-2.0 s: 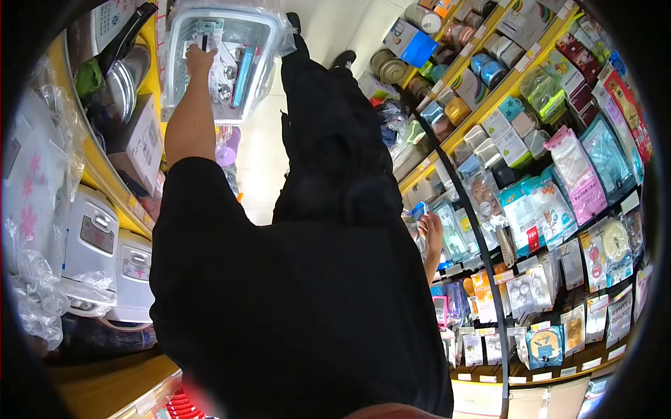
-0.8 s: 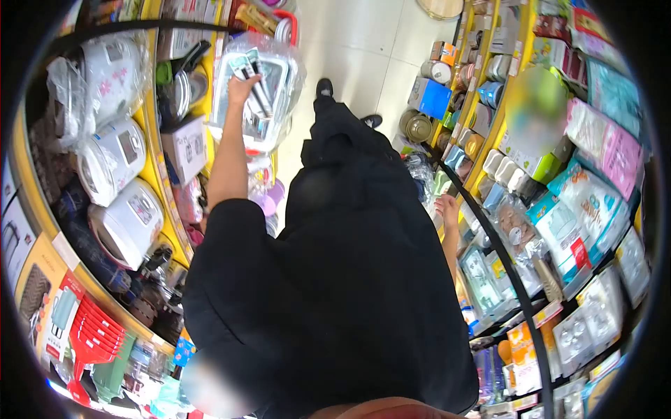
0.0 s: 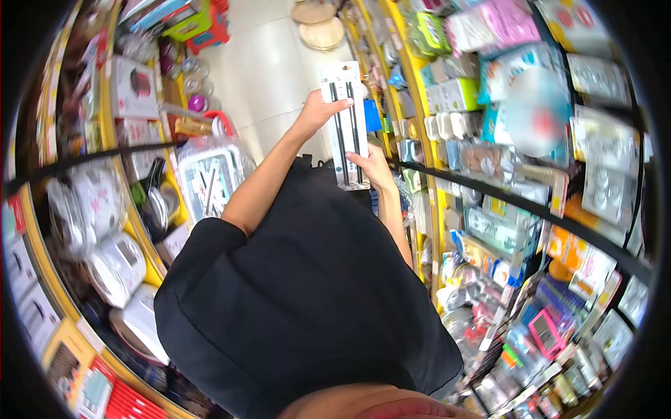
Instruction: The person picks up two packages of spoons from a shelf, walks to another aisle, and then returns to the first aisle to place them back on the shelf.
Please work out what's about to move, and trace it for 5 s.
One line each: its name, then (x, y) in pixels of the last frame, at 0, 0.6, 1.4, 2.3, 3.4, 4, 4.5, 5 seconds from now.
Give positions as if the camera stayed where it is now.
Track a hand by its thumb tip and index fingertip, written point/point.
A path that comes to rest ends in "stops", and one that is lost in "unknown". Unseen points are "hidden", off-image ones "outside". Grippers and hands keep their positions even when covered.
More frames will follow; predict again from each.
long white pack with dark utensil and teal top: (337, 126) (254, 144) (355, 210) (392, 338) (398, 327) (399, 373) (399, 400) (413, 402)
long white pack with dark utensil and teal top: (354, 124) (268, 136) (372, 214) (380, 364) (344, 369) hidden hidden (356, 393)
left hand: (351, 104)/(352, 96) (254, 124)/(257, 119) (376, 205)/(381, 196) (376, 338)/(375, 337) (395, 327)/(395, 324) (389, 336)/(390, 333) (400, 397)/(400, 395) (409, 402)/(407, 400)
right hand: (350, 155)/(347, 147) (275, 166)/(276, 164) (347, 239)/(358, 234) (369, 359)/(367, 361) (343, 368)/(338, 364) (336, 364)/(333, 363) (355, 385)/(354, 385) (354, 391)/(354, 390)

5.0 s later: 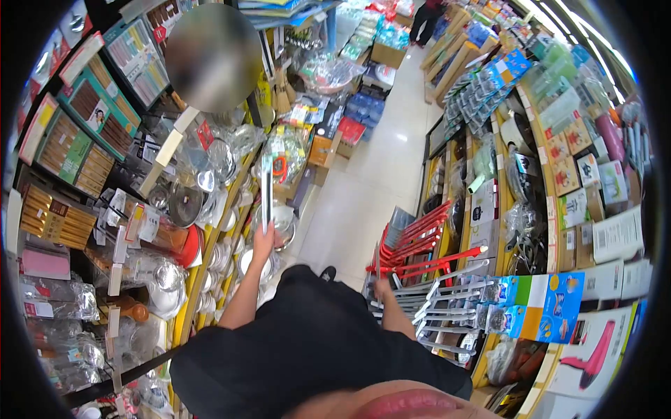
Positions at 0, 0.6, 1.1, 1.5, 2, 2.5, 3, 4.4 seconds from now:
long white pack with dark utensil and teal top: (266, 199) (287, 76) (295, 63) (282, 56) (270, 57) hidden hidden hidden
long white pack with dark utensil and teal top: (377, 264) (380, 197) (379, 139) (377, 163) (379, 161) (325, 85) (310, 61) hidden
left hand: (271, 222)/(274, 228) (289, 98)/(291, 99) (293, 75)/(292, 75) (285, 70)/(287, 72) (276, 64)/(272, 66) (311, 67)/(305, 64) (294, 42)/(291, 41) (273, 35)/(269, 34)
right hand: (374, 281)/(373, 285) (390, 243)/(390, 246) (381, 156)/(380, 158) (385, 177)/(386, 180) (379, 175)/(380, 180) (340, 97)/(340, 97) (327, 86)/(327, 74) (334, 106)/(330, 98)

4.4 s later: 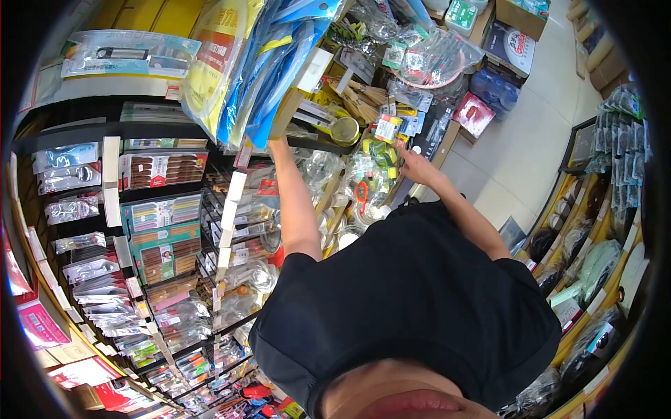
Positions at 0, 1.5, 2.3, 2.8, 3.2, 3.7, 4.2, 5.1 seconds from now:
left hand: (271, 107)/(267, 103) (392, 326)/(392, 324) (369, 361)/(370, 359) (357, 373)/(358, 370) (344, 393)/(346, 390) (341, 398)/(342, 396) (319, 404)/(319, 403) (311, 411)/(311, 410)
right hand: (403, 169)/(401, 150) outside unknown

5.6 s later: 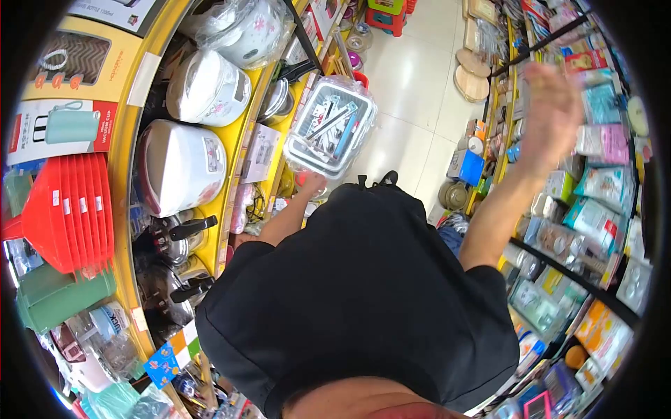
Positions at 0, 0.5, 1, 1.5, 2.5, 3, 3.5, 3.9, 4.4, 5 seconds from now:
spoon on white and red card: hidden hidden hidden (329, 128) (325, 127) (328, 126) (334, 119) (333, 124) (325, 112) (432, 82)
spoon on white and red card: hidden hidden hidden hidden (338, 117) (338, 117) (341, 120) (340, 130) (331, 118) (440, 93)
left hand: (325, 177)/(325, 180) (337, 144)/(337, 144) (341, 140)/(321, 145) (336, 134)/(317, 137) (328, 130)/(320, 131) (330, 129)/(328, 129) (339, 126)/(335, 123) (340, 129)/(336, 129) (334, 118)/(328, 116) (438, 98)/(437, 92)
right hand: (551, 114)/(554, 74) (435, 226)/(435, 228) (422, 131)/(421, 130) (436, 189)/(435, 189) (429, 168)/(428, 167) (425, 157)/(424, 157) (424, 161)/(423, 161) (425, 166)/(425, 166) (427, 161)/(426, 162) (456, 131)/(450, 128)

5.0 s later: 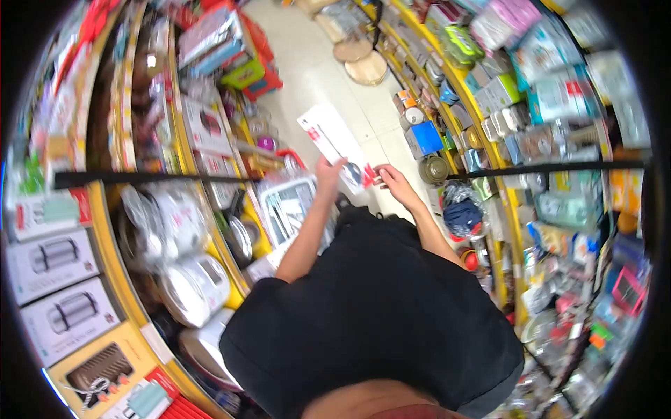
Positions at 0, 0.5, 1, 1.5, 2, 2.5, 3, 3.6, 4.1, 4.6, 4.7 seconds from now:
spoon on white and red card: (329, 149) (477, 186) (525, 247) (518, 316) (481, 373) (495, 380) (498, 396) outside outside outside outside
spoon on white and red card: (345, 142) (480, 190) (514, 262) (499, 322) (463, 371) (477, 381) (483, 394) outside stops
left hand: (345, 160)/(341, 152) (477, 204)/(481, 193) (515, 257)/(523, 253) (506, 321)/(512, 320) (473, 373)/(477, 373) (490, 379)/(491, 379) (493, 392)/(491, 392) outside/(482, 418) outside outside outside
right hand: (382, 172)/(376, 171) (478, 224)/(474, 218) (504, 279)/(503, 274) (493, 327)/(493, 323) (463, 371)/(464, 368) (481, 381)/(480, 379) (487, 396)/(486, 394) outside outside stops

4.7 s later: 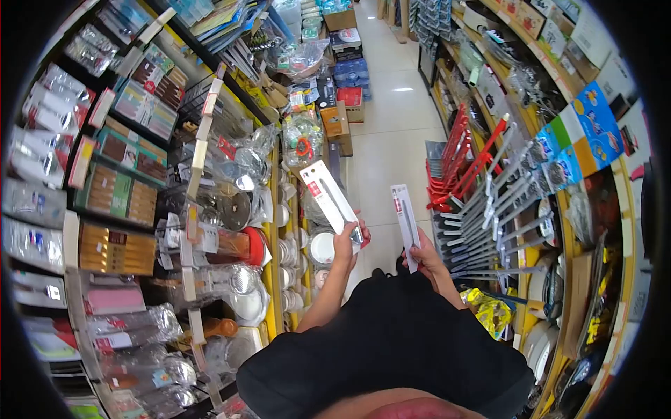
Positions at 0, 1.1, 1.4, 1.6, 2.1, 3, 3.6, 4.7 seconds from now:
spoon on white and red card: (334, 204) (290, 52) (272, 40) (269, 42) (262, 58) hidden hidden hidden
spoon on white and red card: (406, 227) (362, 57) (353, 38) (342, 45) (335, 44) (326, 39) (269, 41) (271, 36)
left hand: (355, 224)/(358, 213) (301, 55)/(298, 55) (281, 41)/(280, 41) (277, 43)/(274, 43) (257, 55)/(254, 58) (325, 37)/(325, 38) (269, 39)/(268, 43) (268, 33)/(265, 38)
right hand: (410, 250)/(408, 228) (366, 63)/(366, 57) (354, 44)/(356, 39) (346, 48)/(347, 44) (340, 47)/(341, 43) (335, 43)/(331, 37) (344, 50)/(339, 47) (349, 52)/(346, 52)

